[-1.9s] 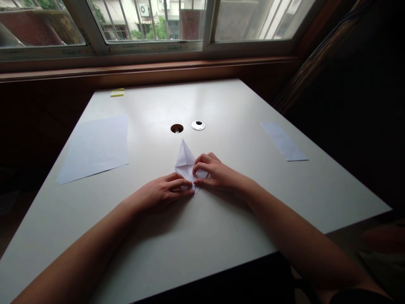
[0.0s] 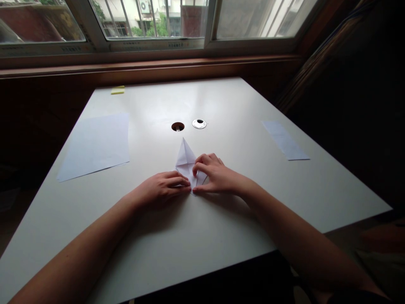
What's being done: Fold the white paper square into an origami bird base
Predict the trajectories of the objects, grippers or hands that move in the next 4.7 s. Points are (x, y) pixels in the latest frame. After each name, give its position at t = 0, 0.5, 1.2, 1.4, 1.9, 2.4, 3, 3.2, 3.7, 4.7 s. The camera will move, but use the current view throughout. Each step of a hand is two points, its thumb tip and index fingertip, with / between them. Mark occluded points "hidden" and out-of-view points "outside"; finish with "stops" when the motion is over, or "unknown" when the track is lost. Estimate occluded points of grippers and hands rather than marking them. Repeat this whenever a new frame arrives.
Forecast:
folded white origami paper: (189, 168) (189, 169) (189, 168) (188, 168) (189, 168) (188, 178) (187, 176) (187, 176) (188, 175) (185, 171)
left hand: (182, 194)/(195, 191) (182, 191)/(194, 187) (181, 197)/(193, 198) (181, 198)/(194, 199) (178, 192)/(193, 189) (182, 183)/(189, 168) (180, 182)/(186, 166) (181, 183)/(187, 167) (180, 181)/(186, 167) (175, 178)/(186, 167)
right hand: (195, 192)/(195, 178) (197, 192)/(195, 178) (196, 192)/(196, 178) (196, 192)/(196, 178) (197, 191)/(196, 177) (199, 191)/(192, 181) (195, 178)/(188, 166) (195, 178)/(189, 172) (203, 194)/(197, 194) (197, 183)/(192, 184)

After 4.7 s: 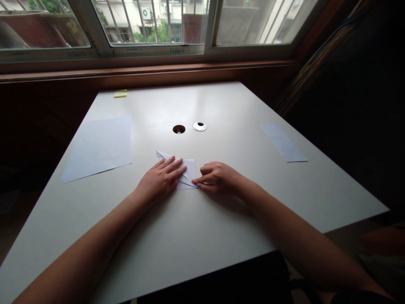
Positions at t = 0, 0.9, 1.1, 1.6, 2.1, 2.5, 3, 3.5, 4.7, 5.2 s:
folded white origami paper: (187, 172) (187, 170) (189, 170) (191, 176) (192, 181) (190, 184) (183, 175) (183, 180) (181, 180) (181, 178)
left hand: (177, 179)/(187, 168) (176, 181)/(191, 180) (175, 186)/(193, 187) (183, 206)/(192, 204) (183, 206)/(186, 208) (183, 187)/(184, 187) (180, 174)/(175, 167) (178, 172)/(176, 170) (176, 171)/(175, 173) (172, 167)/(172, 170)
right hand: (198, 184)/(193, 185) (203, 173)/(200, 175) (202, 173)/(195, 170) (198, 174)/(192, 170) (195, 173)/(184, 165) (193, 174)/(188, 164) (193, 176)/(193, 162) (194, 174)/(193, 166) (197, 169)/(199, 171) (206, 165)/(207, 167)

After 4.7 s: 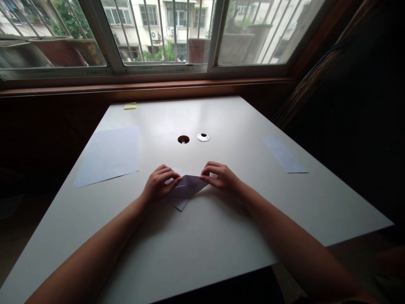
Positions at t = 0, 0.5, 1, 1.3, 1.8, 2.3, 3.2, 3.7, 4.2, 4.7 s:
folded white origami paper: (187, 188) (186, 186) (188, 190) (188, 196) (192, 191) (198, 185) stops
right hand: (202, 178)/(203, 180) (210, 174)/(211, 176) (197, 177)/(195, 176) (192, 182)/(194, 184) (200, 176)/(201, 178) (207, 171)/(208, 174) stops

